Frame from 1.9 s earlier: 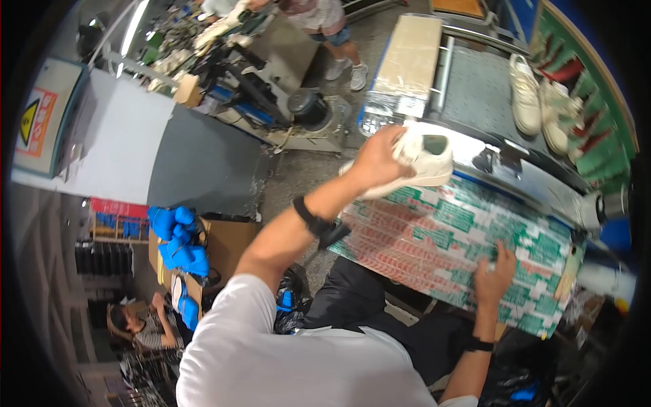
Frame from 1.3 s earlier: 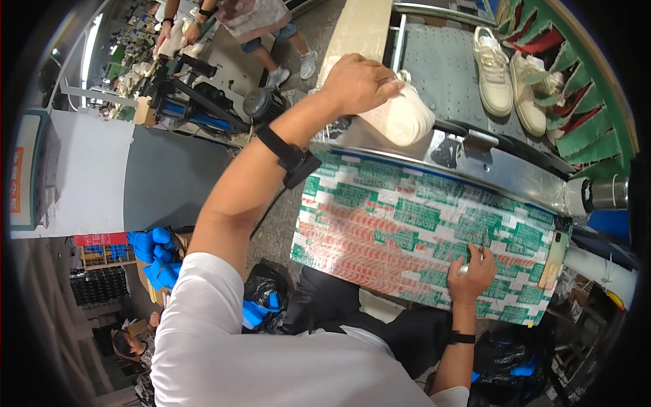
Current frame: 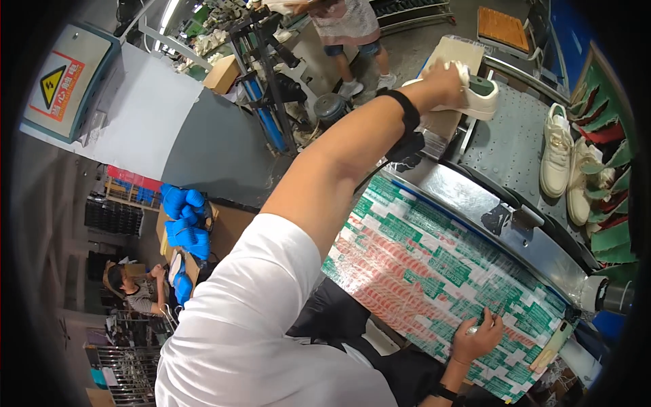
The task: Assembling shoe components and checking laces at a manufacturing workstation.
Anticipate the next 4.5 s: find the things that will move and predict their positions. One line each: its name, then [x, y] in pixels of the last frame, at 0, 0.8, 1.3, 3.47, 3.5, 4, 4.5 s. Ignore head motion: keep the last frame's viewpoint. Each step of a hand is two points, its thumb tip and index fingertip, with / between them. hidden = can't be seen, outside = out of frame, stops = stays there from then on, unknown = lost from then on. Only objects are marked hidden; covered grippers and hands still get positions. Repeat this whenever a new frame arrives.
cream lace-up sneaker: [466, 95] [447, 93] stops
cream lace-up sneaker: [556, 151] [556, 151] [557, 146] [416, 287] [416, 287] [408, 294] [420, 284]
small silvery-white tool: [472, 330] [467, 329] [464, 327] [427, 336] [428, 335] [417, 307] [479, 327]
left hand: [457, 95]/[449, 66] [536, 136]/[518, 120] [566, 167]/[536, 120] [375, 359]/[380, 359] [384, 343]/[390, 341] [412, 281]/[416, 277] [408, 249]/[409, 248]
right hand: [480, 314]/[491, 304] [472, 319]/[483, 308] [469, 318]/[481, 307] [420, 326]/[431, 314] [421, 325]/[432, 313] [414, 300]/[424, 289] [499, 317]/[502, 308]

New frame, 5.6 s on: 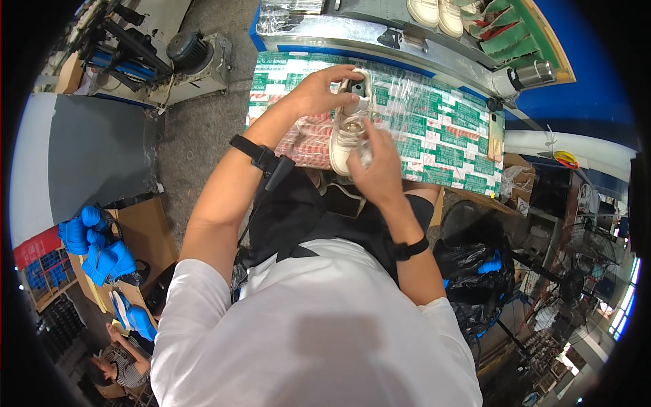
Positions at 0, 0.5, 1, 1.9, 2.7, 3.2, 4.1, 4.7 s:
cream lace-up sneaker: [350, 124] [349, 127] [347, 126] [350, 129] outside outside stops
cream lace-up sneaker: [422, 11] [422, 11] [422, 11] [422, 11] [422, 11] [422, 11] [356, 105] [361, 117]
small silvery-white tool: [365, 157] [386, 194] [369, 173] [399, 154] [416, 156] [414, 156] [416, 148] [388, 149]
left hand: [358, 102]/[360, 79] [362, 104]/[360, 79] [359, 104]/[359, 78] [369, 126]/[345, 80] outside outside [359, 117]/[344, 94] [352, 99]/[346, 83]
right hand: [348, 157]/[359, 123] [373, 188]/[382, 152] [359, 168]/[371, 134] [387, 151]/[398, 129] [415, 149]/[437, 128] [413, 151]/[433, 129] [414, 143]/[435, 122] [379, 143]/[387, 130]

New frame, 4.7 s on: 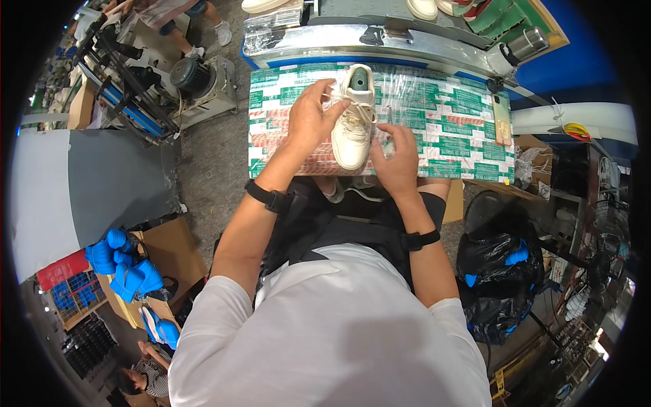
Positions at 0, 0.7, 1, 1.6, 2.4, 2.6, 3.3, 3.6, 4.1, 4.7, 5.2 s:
small silvery-white tool: [387, 147] [387, 140] hidden hidden [359, 152] [359, 150] [374, 153] [391, 167] [379, 159] [396, 186] [382, 170]
left hand: [344, 102]/[336, 87] [366, 145]/[366, 140] [361, 134]/[362, 123] [329, 83]/[330, 87] [366, 93]/[373, 75] [368, 92]/[373, 75] [371, 95]/[375, 76] stops
right hand: [377, 142]/[383, 128] [372, 137]/[380, 116] [365, 125]/[370, 111] [355, 123]/[362, 116] [354, 146]/[361, 109] [351, 146]/[361, 111] [366, 148]/[378, 114] [384, 163]/[394, 128] [372, 156]/[382, 125] [382, 179]/[394, 149] [372, 164]/[381, 132]

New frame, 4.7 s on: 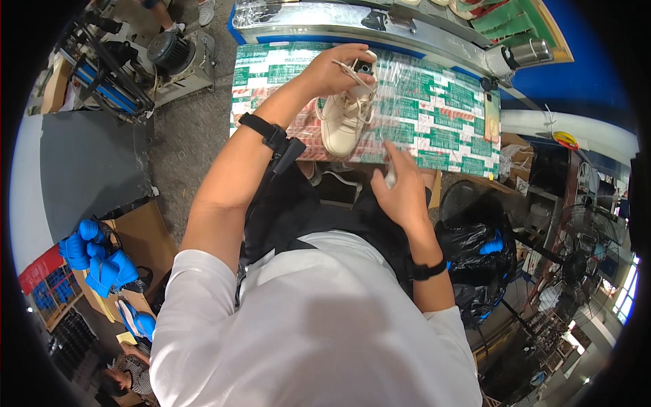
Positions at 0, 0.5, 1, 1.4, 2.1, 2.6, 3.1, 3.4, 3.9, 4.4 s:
cream lace-up sneaker: [348, 109] [348, 110] [347, 108] [346, 108] [351, 104] [304, 86] outside outside stops
cream lace-up sneaker: [408, 2] [408, 2] [408, 2] [408, 2] [408, 2] [408, 2] [408, 2] [408, 2] outside [347, 91]
small silvery-white tool: [390, 178] [377, 161] [353, 138] [353, 140] [407, 139] [411, 130] [403, 134] [433, 137] [427, 136] hidden
left hand: [370, 83]/[374, 62] [372, 83]/[373, 63] [374, 85]/[375, 65] [374, 85]/[376, 65] [370, 111]/[343, 60] [313, 75]/[296, 61] outside outside outside [318, 89]/[300, 76]
right hand: [376, 171]/[389, 140] [367, 155]/[379, 123] [348, 133]/[356, 103] [348, 133]/[357, 102] [394, 133]/[412, 116] [409, 124]/[431, 101] [403, 130]/[420, 107] [401, 123]/[420, 102] [397, 124]/[415, 103] [399, 116]/[415, 96]

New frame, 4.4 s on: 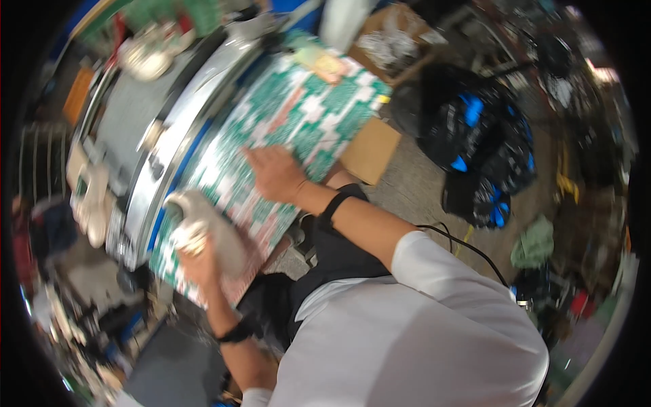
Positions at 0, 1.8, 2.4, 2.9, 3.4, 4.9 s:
cream lace-up sneaker: [206, 231] [220, 234] [219, 236] [218, 228] [220, 231] [218, 236]
small silvery-white tool: hidden hidden [242, 247] [249, 280] [256, 245] [253, 241]
left hand: [203, 233]/[188, 236] [222, 253]/[219, 256] [204, 212]/[186, 193] [202, 214]/[189, 197] [206, 209]/[189, 199] [207, 211]/[189, 200]
right hand: [261, 173]/[248, 147] [235, 201]/[229, 194] [239, 245]/[206, 229] [248, 286]/[229, 272] [256, 243]/[229, 221] [250, 242]/[228, 218]

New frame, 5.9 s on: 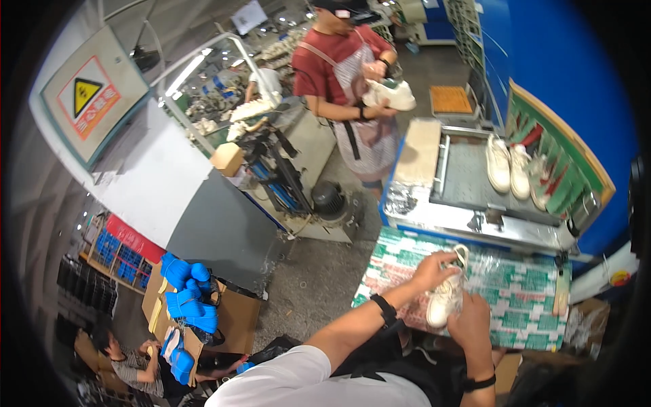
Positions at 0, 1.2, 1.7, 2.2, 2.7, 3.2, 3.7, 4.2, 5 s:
cream lace-up sneaker: [447, 289] [440, 282] [441, 281] [435, 286] [441, 276] [416, 215] [409, 158] stops
small silvery-white tool: hidden [440, 308] [445, 297] [467, 297] [485, 296] [484, 299] [479, 303] [478, 307] [477, 311]
left hand: [451, 269]/[450, 255] [447, 265]/[446, 250] [446, 263]/[445, 249] [442, 270]/[442, 259] [449, 288]/[427, 258] [420, 230]/[411, 193] [403, 163]/[406, 140] [490, 164]/[470, 147] [493, 167]/[467, 144]
right hand: [451, 314]/[459, 292] [434, 306]/[446, 283] [436, 299]/[442, 282] [435, 320]/[440, 301] [483, 290]/[497, 273] [485, 295]/[494, 276] [482, 298]/[488, 283] [480, 302]/[486, 287] [480, 305]/[484, 291]

